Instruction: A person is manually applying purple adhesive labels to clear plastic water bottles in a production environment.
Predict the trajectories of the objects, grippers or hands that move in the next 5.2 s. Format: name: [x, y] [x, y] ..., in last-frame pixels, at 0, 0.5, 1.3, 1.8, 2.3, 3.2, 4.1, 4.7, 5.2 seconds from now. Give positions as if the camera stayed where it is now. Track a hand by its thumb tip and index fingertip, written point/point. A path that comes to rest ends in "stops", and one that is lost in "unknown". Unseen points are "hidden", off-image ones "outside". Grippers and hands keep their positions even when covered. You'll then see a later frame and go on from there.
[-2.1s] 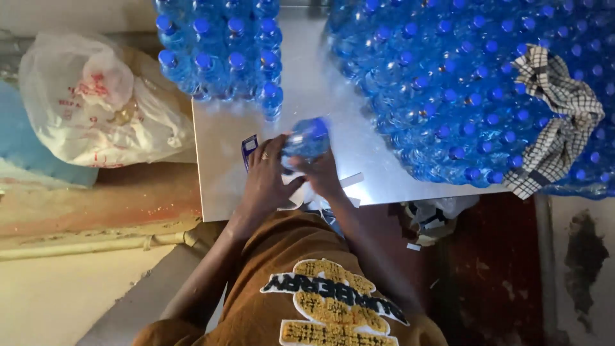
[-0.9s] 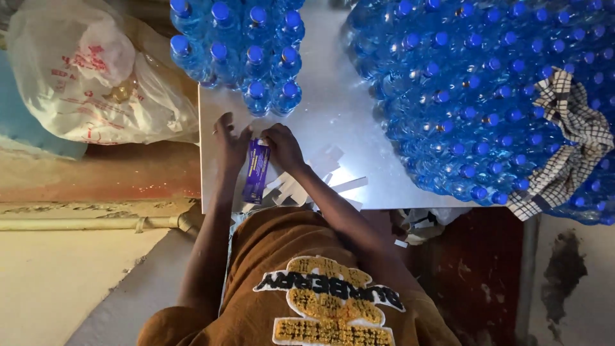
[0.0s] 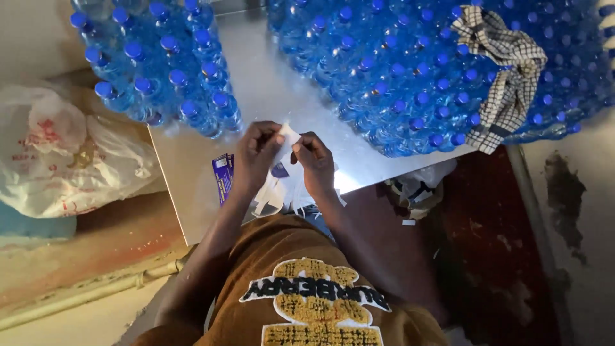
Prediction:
clear water bottle with blue cap: hidden hidden hidden hidden hidden [360, 107] [318, 147] stops
purple adhesive label: [284, 144] [364, 176] [417, 163] [471, 113] [473, 193] [528, 186] [359, 112] [374, 106] [376, 101]
left hand: [280, 137]/[274, 130] [312, 149]/[312, 146] [331, 163]/[331, 163] [314, 129]/[313, 120] [360, 173]/[359, 167] [365, 119]/[351, 97] [301, 165]/[300, 159] [308, 155]/[306, 163] [308, 150]/[308, 157]
right hand: [295, 143]/[291, 147] [329, 141]/[324, 144] [355, 172]/[367, 158] [373, 215]/[378, 206] [359, 177]/[354, 173] [470, 230]/[477, 221] [321, 166]/[327, 161] [338, 171]/[335, 175] [339, 167]/[334, 174]

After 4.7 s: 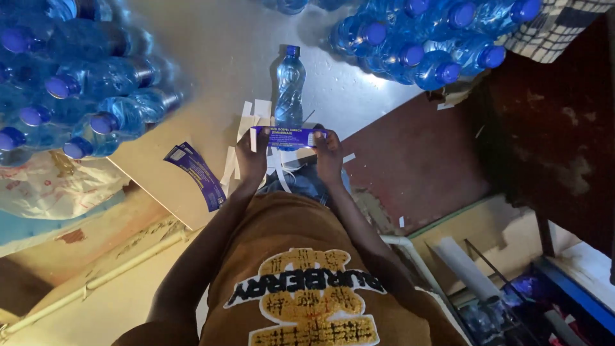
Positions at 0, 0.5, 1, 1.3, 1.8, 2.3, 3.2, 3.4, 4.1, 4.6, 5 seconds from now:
clear water bottle with blue cap: [289, 98] [289, 98] [289, 98] [289, 98] [273, 97] [259, 101] [276, 108] [272, 117] [298, 167] [254, 179] [124, 194]
purple adhesive label: [286, 137] [286, 132] [285, 132] [279, 130] [263, 128] [255, 129] [265, 147] [248, 162] [284, 209] [243, 208] hidden
left hand: [269, 129]/[270, 136] [266, 123]/[269, 132] [266, 121]/[270, 131] [261, 117]/[267, 125] [240, 111]/[243, 121] [237, 123]/[245, 127] [252, 137]/[243, 138] [259, 160]/[240, 143] [265, 199]/[260, 180] [236, 206]/[216, 179] [154, 182]/[125, 176]
right hand: [317, 131]/[315, 135] [318, 122]/[315, 131] [318, 123]/[315, 131] [310, 122]/[307, 128] [292, 118]/[285, 119] [270, 131]/[268, 126] [285, 72]/[257, 77] [313, 86]/[248, 90] [346, 124]/[265, 125] [300, 146]/[224, 140] [182, 210]/[167, 170]

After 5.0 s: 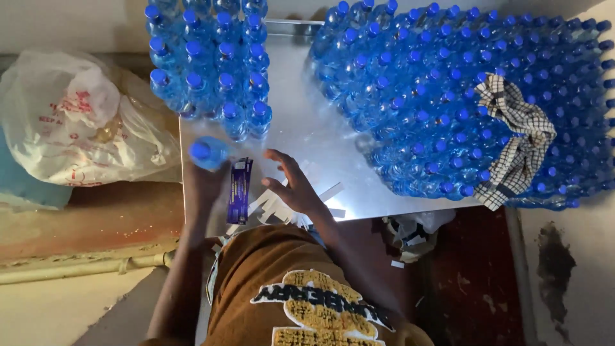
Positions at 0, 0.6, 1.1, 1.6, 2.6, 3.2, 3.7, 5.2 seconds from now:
clear water bottle with blue cap: [209, 154] [200, 120] [207, 122] stops
purple adhesive label: [239, 190] [237, 191] [237, 193] [276, 165] [306, 144] [351, 197] [396, 231] [360, 189]
left hand: [233, 160]/[212, 146] [216, 128]/[188, 108] [218, 154]/[209, 146] [272, 155]/[271, 149] [284, 137]/[285, 139] [361, 180]/[364, 179] [363, 185]/[363, 187] [342, 184]/[338, 172]
right hand: [262, 180]/[266, 151] [239, 166]/[239, 152] [249, 162]/[240, 162] [289, 156]/[284, 150] [347, 196]/[354, 192] [358, 193]/[355, 187] [420, 237]/[421, 235] [375, 209]/[380, 202]

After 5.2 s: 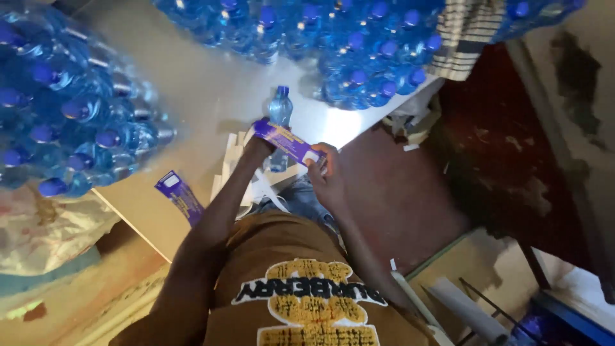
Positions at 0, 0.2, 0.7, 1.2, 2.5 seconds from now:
clear water bottle with blue cap: [279, 123] [269, 128] [269, 128] [269, 128] [255, 132]
purple adhesive label: [287, 142] [265, 144] [261, 154] [264, 155] [248, 155]
left hand: [282, 133]/[272, 120] [282, 150]/[273, 140] [258, 144]/[254, 153] [260, 146]/[254, 148] [239, 155]/[243, 154]
right hand: [310, 159]/[314, 146] [287, 149]/[292, 138] [281, 156]/[290, 146] [291, 150]/[292, 158] [273, 144]/[266, 150]

